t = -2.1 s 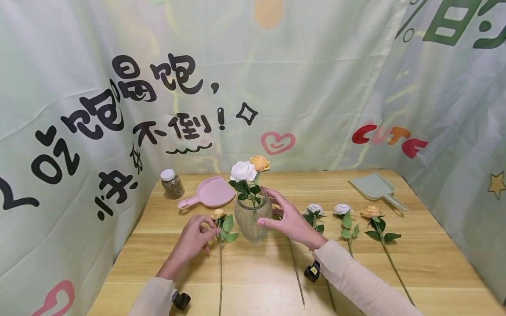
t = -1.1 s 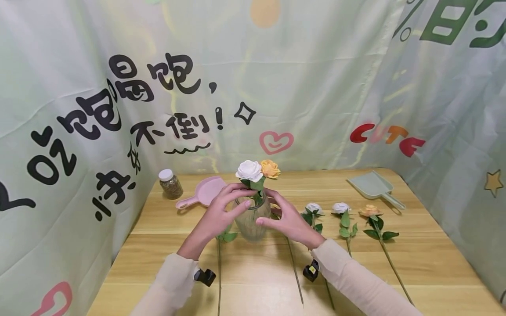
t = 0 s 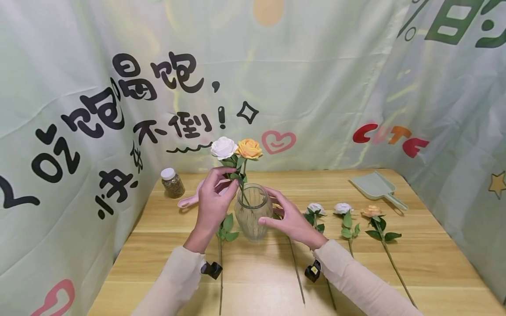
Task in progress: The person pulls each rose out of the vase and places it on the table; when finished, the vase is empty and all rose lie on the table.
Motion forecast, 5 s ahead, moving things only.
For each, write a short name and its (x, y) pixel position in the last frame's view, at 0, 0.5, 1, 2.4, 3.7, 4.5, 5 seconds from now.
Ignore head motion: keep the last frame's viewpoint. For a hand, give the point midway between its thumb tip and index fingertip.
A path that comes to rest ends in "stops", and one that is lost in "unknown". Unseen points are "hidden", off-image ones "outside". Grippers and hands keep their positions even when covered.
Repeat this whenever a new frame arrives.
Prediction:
white rose: (230, 165) (236, 168) (232, 174) (168, 145) (192, 234) (190, 234) (182, 236)
orange rose: (247, 161) (253, 165) (271, 187) stops
left hand: (241, 177) (247, 179) (245, 177) (180, 148) (199, 239) (188, 233) (191, 225)

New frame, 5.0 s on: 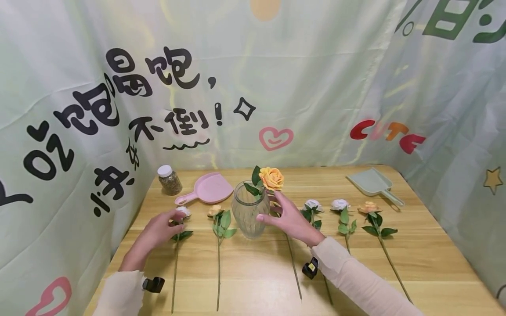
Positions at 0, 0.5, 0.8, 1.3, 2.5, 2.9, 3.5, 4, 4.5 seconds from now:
white rose: (179, 233) (188, 231) (193, 231) (192, 231) (191, 228) stops
orange rose: (266, 186) (266, 186) (266, 186) (266, 186) (267, 184) (262, 180) (251, 174) (236, 171) (218, 160)
left hand: (188, 222) (197, 229) (202, 233) (200, 226) (268, 199) (263, 191) (259, 183) (248, 174) (225, 158)

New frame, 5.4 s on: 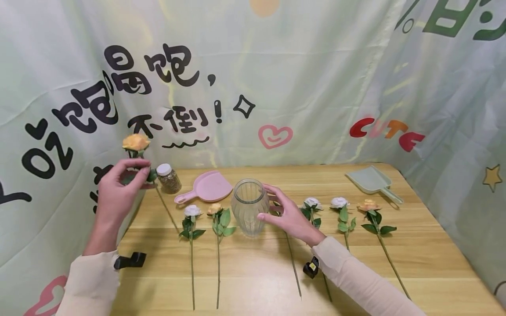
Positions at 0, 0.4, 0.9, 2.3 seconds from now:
orange rose: (148, 170) (150, 209) (158, 226) (157, 229)
left hand: (152, 167) (156, 201) (165, 222) (158, 222)

